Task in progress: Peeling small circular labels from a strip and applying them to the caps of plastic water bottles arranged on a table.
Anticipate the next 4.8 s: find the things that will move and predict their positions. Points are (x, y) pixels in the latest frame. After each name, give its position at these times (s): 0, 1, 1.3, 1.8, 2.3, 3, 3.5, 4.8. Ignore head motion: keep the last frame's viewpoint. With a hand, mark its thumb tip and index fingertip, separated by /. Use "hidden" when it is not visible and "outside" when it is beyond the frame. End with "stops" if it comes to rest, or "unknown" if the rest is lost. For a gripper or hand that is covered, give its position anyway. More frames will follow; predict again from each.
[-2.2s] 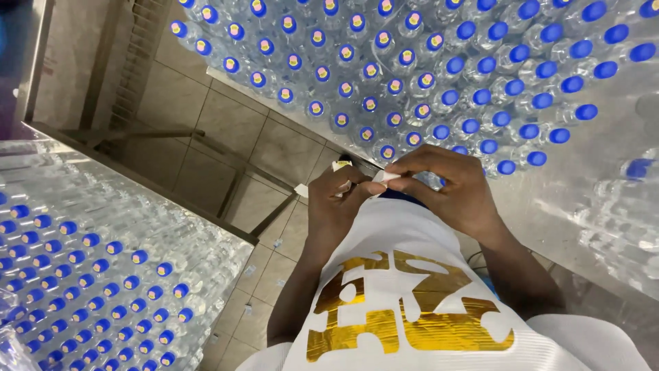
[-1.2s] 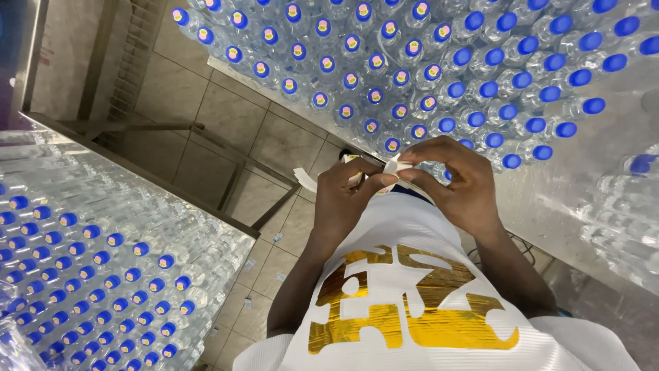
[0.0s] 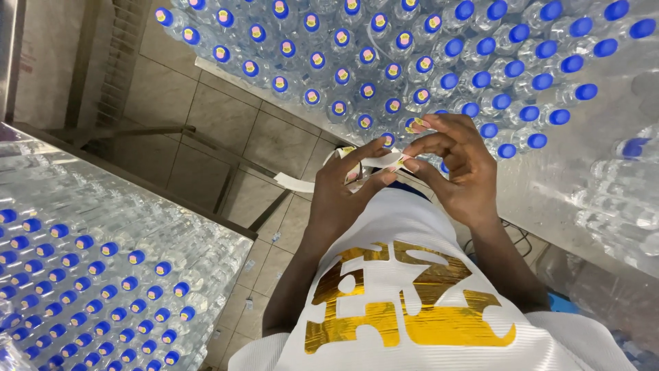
white paper strip of round labels: (383, 162) (393, 165) (399, 164) (366, 170) (355, 174) (358, 172) (345, 176) (322, 179)
left hand: (397, 176)/(385, 146) (404, 179)/(385, 166) (406, 175)/(396, 164) (371, 181)/(357, 187) (357, 183)/(345, 187) (356, 182)/(347, 189) (346, 183)/(339, 191) (323, 185)/(318, 194)
right hand: (409, 160)/(428, 117) (410, 165)/(432, 124) (415, 158)/(438, 120) outside outside outside outside outside

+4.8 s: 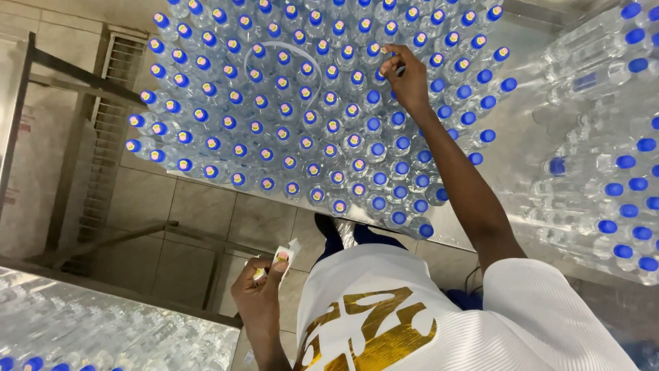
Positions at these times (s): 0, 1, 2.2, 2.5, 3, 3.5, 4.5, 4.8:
white paper strip of round labels: (283, 257) (287, 252) (292, 251) (301, 247) (292, 259) (290, 261) (317, 233) (332, 230)
left hand: (284, 262)/(282, 271) (288, 258)/(284, 266) (299, 256)/(292, 264) (307, 249)/(296, 258) (289, 262)/(289, 245) (288, 255)/(294, 248) (326, 238)/(320, 235) (343, 237)/(331, 238)
right hand: (381, 67)/(384, 49) (401, 87)/(402, 88) (409, 85)/(407, 88) (325, 222)/(323, 212) (299, 255)/(294, 245) (296, 249)/(292, 244) (328, 227)/(339, 192) (343, 232)/(364, 177)

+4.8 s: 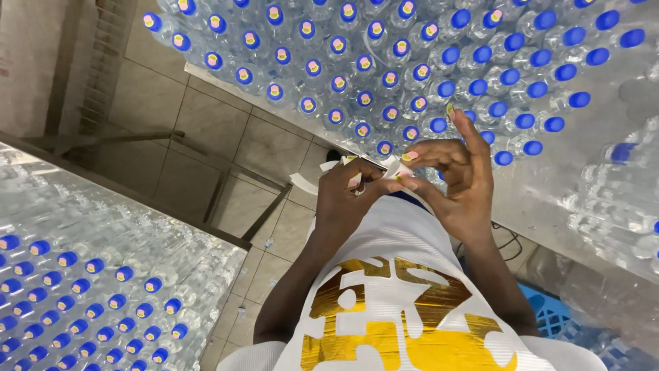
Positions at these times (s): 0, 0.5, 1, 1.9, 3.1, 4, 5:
white paper strip of round labels: (391, 171) (415, 173) (421, 170) (441, 173) (385, 187) (408, 185) (413, 184)
left hand: (399, 182)/(382, 181) (419, 181)/(412, 168) (430, 180)/(417, 176) (449, 184)/(428, 175) (386, 171)/(382, 183) (412, 173)/(407, 186) (419, 174)/(412, 185)
right hand: (405, 176)/(459, 113) (434, 168)/(490, 112) (451, 177)/(505, 134) (460, 180)/(509, 127) outside (655, 30)/outside (658, 29)/outside

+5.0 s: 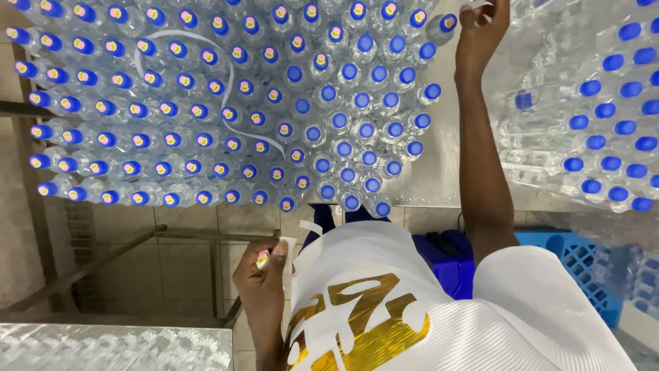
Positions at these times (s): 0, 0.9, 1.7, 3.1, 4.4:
white paper strip of round labels: (284, 253) (269, 260) (262, 263) (261, 259) (212, 301)
left hand: (283, 244)/(286, 252) (267, 253)/(271, 258) (259, 254)/(264, 260) (255, 252)/(259, 246) (221, 297)/(204, 264)
right hand: (461, 12)/outside (368, 48)/(363, 26) (370, 25)/(371, 1) (364, 73)/(363, 62) (211, 306)/(208, 298)

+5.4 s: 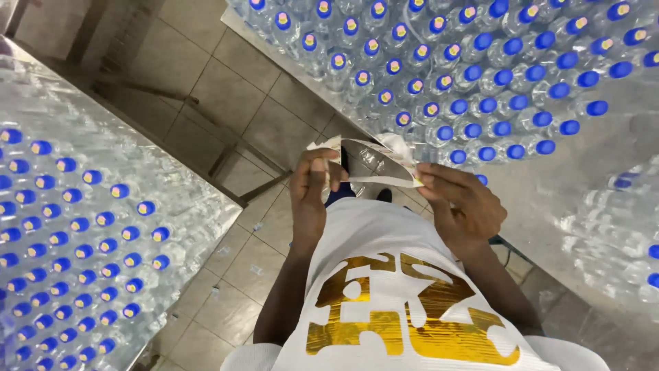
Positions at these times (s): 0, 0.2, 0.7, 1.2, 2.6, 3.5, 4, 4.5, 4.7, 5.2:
white paper strip of round labels: (376, 160) (386, 201) (411, 248) (413, 257) (416, 274) (430, 268) (434, 269) (433, 257) (435, 268) (433, 268)
left hand: (320, 162)/(339, 155) (372, 188)/(395, 185) (389, 208)/(397, 184) (413, 241)/(412, 226) (414, 278)/(423, 266) (437, 270)/(432, 259) (442, 276)/(433, 256) (440, 267)/(423, 258) (442, 274)/(423, 263) (436, 267)/(427, 257)
right hand: (417, 179)/(417, 178) (428, 248)/(420, 238) (455, 316)/(438, 310) (430, 319)/(415, 312) (476, 297)/(482, 293) (446, 270)/(464, 264) (452, 272)/(486, 247) (459, 275)/(496, 254) (451, 278)/(492, 254) (450, 269)/(487, 252)

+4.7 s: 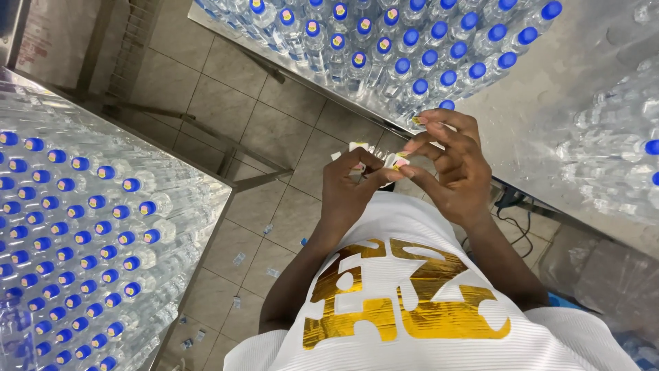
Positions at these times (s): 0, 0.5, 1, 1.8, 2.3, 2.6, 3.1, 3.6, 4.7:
white paper strip of round labels: (389, 162) (386, 162) (351, 165) (353, 121) (365, 105) (345, 111) (322, 120) (317, 122) (304, 124)
left hand: (400, 170)/(383, 168) (392, 164)/(384, 160) (357, 161)/(344, 169) (351, 108)/(345, 134) (361, 89)/(360, 121) (341, 98)/(343, 125) (316, 108)/(319, 132) (312, 109)/(315, 133) (298, 112)/(303, 133)
right hand: (405, 166)/(430, 120) (401, 157)/(423, 118) (456, 110)/(497, 78) outside outside outside outside outside outside

